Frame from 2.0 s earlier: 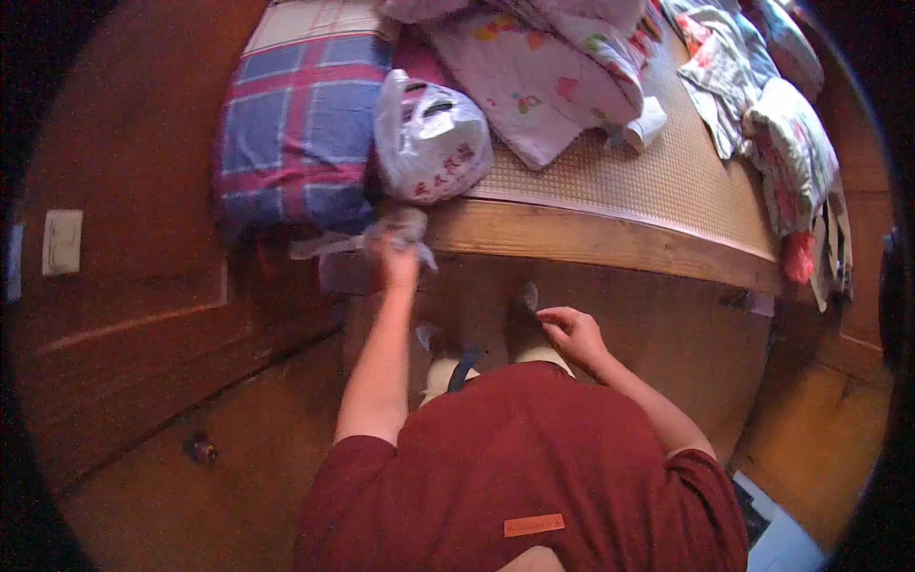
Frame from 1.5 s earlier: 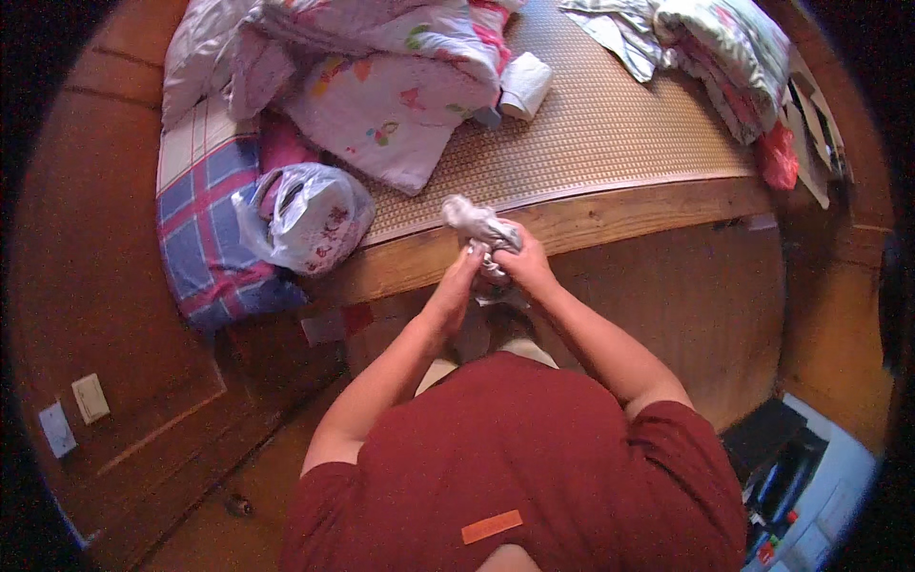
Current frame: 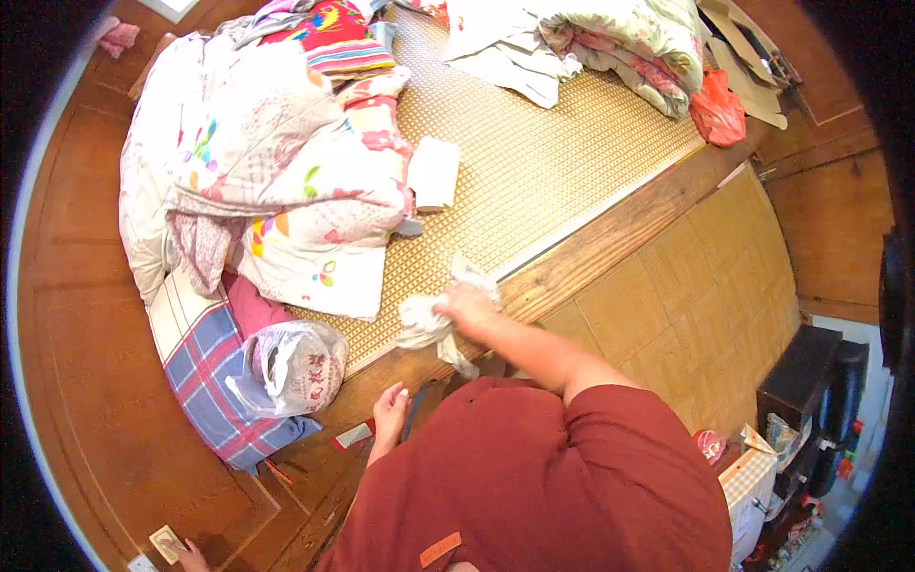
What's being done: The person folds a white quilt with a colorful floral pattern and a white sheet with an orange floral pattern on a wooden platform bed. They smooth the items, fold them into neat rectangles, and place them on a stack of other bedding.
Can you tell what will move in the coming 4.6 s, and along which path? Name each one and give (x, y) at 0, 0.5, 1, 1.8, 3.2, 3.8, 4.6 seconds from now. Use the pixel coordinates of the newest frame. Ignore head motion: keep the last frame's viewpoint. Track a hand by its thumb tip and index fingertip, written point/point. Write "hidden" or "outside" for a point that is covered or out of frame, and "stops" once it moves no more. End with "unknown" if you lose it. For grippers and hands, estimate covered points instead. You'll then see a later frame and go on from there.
crumpled gray-white rag: (436, 317) (574, 186) (546, 214) (526, 227) stops
white quilt with colorful floral pattern: (293, 186) (293, 186) (293, 186) (258, 195) (335, 190) (397, 143) (405, 211)
left hand: (406, 392)/(402, 383) (439, 377)/(435, 370) (410, 356)/(412, 356) (333, 346)/(334, 336) (360, 343)/(380, 331) (379, 296)/(423, 297) (319, 386)/(333, 361)
right hand: (451, 315)/(441, 309) (599, 196)/(596, 185) (584, 222)/(577, 200) (345, 205)/(334, 197) outside (651, 1)/(635, 2) (615, 86)/(585, 94)

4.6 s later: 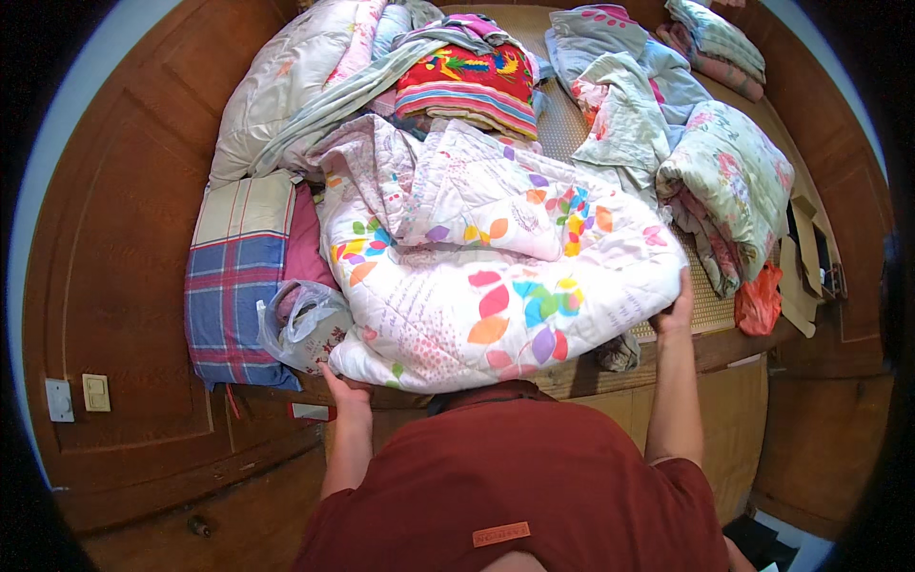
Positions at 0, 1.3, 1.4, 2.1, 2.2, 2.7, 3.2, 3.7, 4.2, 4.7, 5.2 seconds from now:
white quilt with colorful floral pattern: (486, 272) (468, 262) (467, 262) (479, 245) (480, 245) (498, 238) (482, 269) (463, 258) (481, 251) (476, 246) (468, 249)
left hand: (326, 358)/(348, 345) (357, 387)/(358, 385) (357, 387)/(358, 385) (354, 381)/(353, 381) (353, 382)/(351, 382) (344, 344)/(349, 340) (267, 364)/(270, 340) (340, 357)/(336, 351) (349, 280)/(330, 269) (352, 289)/(347, 278) (343, 309)/(341, 310)
right hand: (684, 267)/(660, 259) (534, 172)/(553, 154) (531, 176)/(545, 161) (653, 217)/(667, 213) (659, 257)/(673, 256) (648, 334)/(641, 341) (740, 295)/(746, 297) (654, 330)/(659, 326) (523, 334)/(527, 325) (516, 299)/(521, 288) (477, 330)/(480, 321)

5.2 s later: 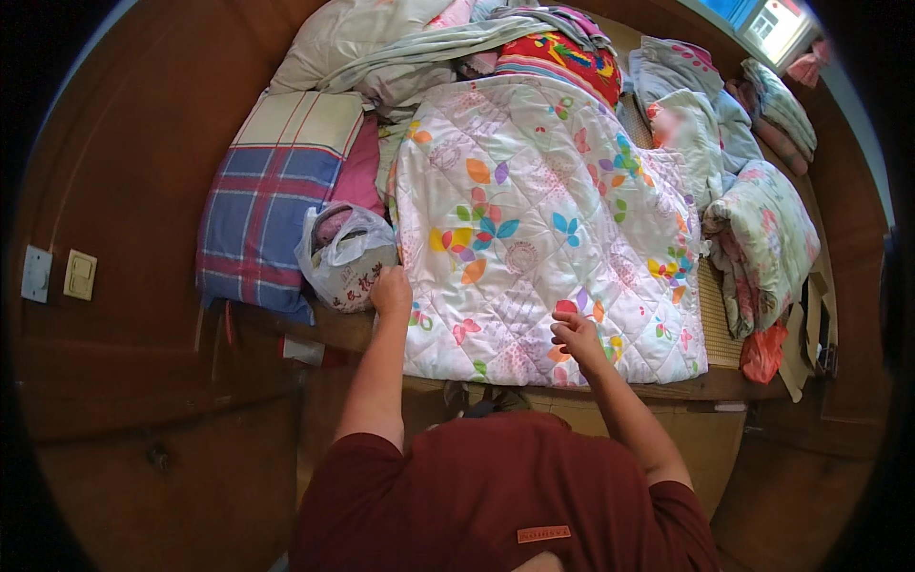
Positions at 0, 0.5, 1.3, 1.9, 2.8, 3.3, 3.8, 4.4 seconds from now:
white quilt with colorful floral pattern: (543, 240) (552, 242) (541, 241) (595, 290) (714, 211) hidden (635, 258) (660, 271)
left hand: (403, 271)/(399, 272) (451, 275)/(446, 274) (427, 279)/(417, 273) (399, 223)/(406, 240) outside (206, 78)/(237, 49) (350, 318)/(361, 308) (330, 193)/(341, 182)
right hand: (554, 325)/(554, 315) (483, 222)/(498, 202) (612, 234)/(598, 220) (685, 469)/(679, 459) unknown

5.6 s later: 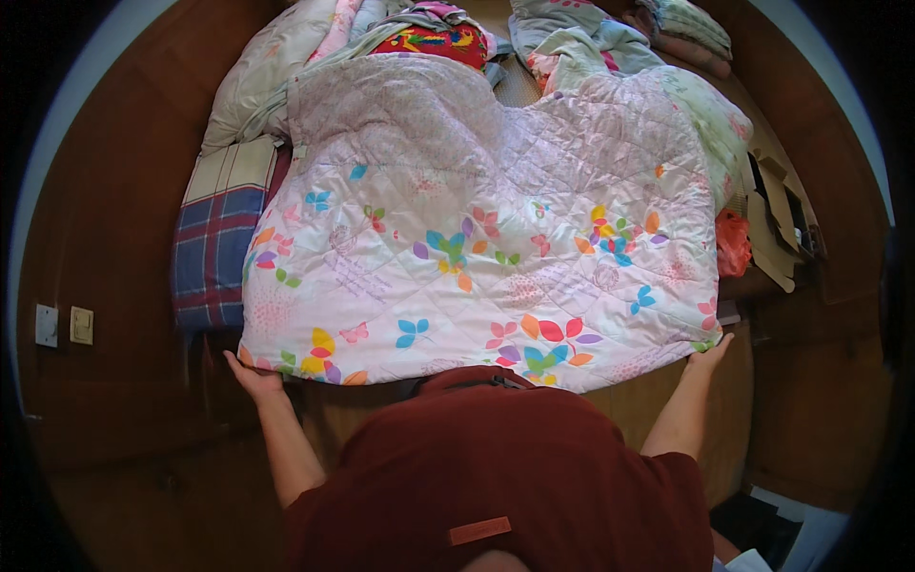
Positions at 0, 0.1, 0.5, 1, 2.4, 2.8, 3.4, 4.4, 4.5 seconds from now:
white quilt with colorful floral pattern: (486, 229) (488, 234) (495, 242) (442, 240) (398, 213) (390, 211) (408, 210) (487, 208) (483, 217)
left hand: (235, 349)/(245, 334) (233, 344)/(244, 330) (230, 329)/(235, 317) (252, 299)/(252, 281) (369, 272)/(382, 261) (372, 285)/(382, 275) (389, 271)/(394, 259) (336, 48)/(377, 38) (299, 26)/(335, 15)
right hand: (731, 333)/(716, 319) (719, 338)/(706, 327) (721, 341)/(714, 333) (663, 215)/(665, 202) (397, 282)/(399, 272) (411, 269)/(404, 258) (396, 310)/(392, 273) (550, 336)/(546, 330) (610, 306)/(605, 297)

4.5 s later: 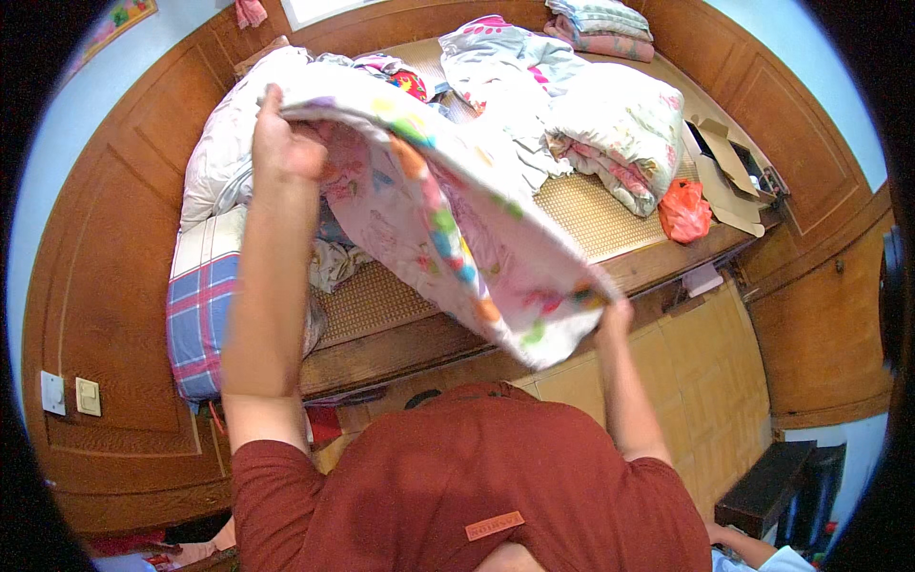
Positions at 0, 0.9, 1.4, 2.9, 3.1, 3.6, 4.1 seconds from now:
white quilt with colorful floral pattern: (450, 222) (423, 315) (395, 166) (439, 246) (434, 231) (443, 236) (457, 227)
left hand: (267, 85)/(292, 76) (124, 437)/(132, 410) (122, 153)/(139, 144) (445, 318)/(460, 323) (462, 310)/(473, 316) (366, 220)/(376, 223) (388, 232)/(393, 236)
right hand: (602, 287)/(595, 281) (786, 263)/(785, 235) (643, 28)/(636, 24) (556, 288)/(549, 229) (470, 339)/(463, 280) (524, 357)/(504, 342) (545, 345)/(532, 329)

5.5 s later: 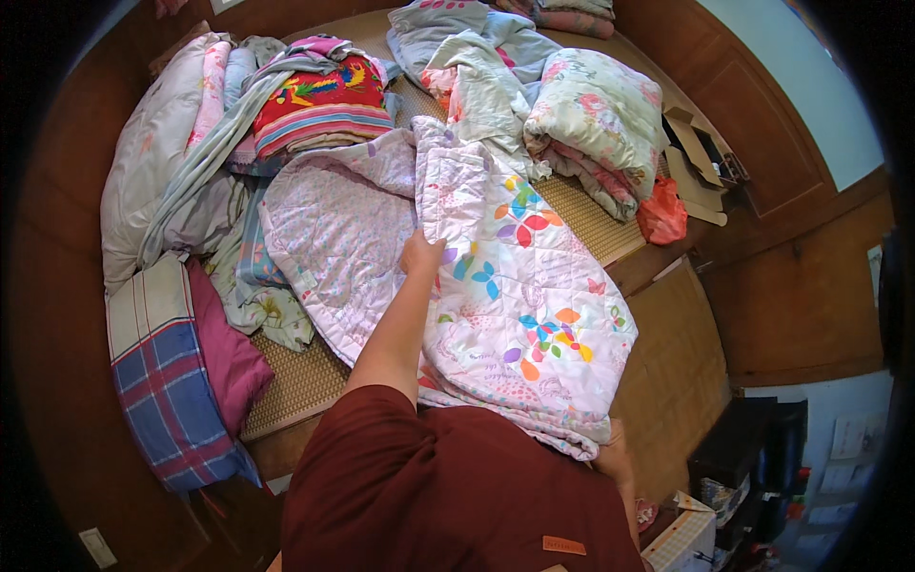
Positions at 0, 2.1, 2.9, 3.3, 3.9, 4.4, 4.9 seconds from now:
white quilt with colorful floral pattern: (457, 279) (471, 256) (451, 274) (440, 275) (442, 280) (441, 281) (462, 276)
left hand: (445, 242)/(420, 229) (326, 173)/(322, 168) (333, 316)/(318, 324) (310, 269)/(329, 263) (329, 247)/(319, 235) (297, 294)/(294, 296) (302, 264)/(310, 256)
right hand: (569, 443)/(567, 425) (726, 402)/(731, 389) (668, 387)/(667, 371) (661, 387)/(656, 371) (657, 387)/(651, 373) (658, 390)/(652, 376) (732, 408)/(732, 389)

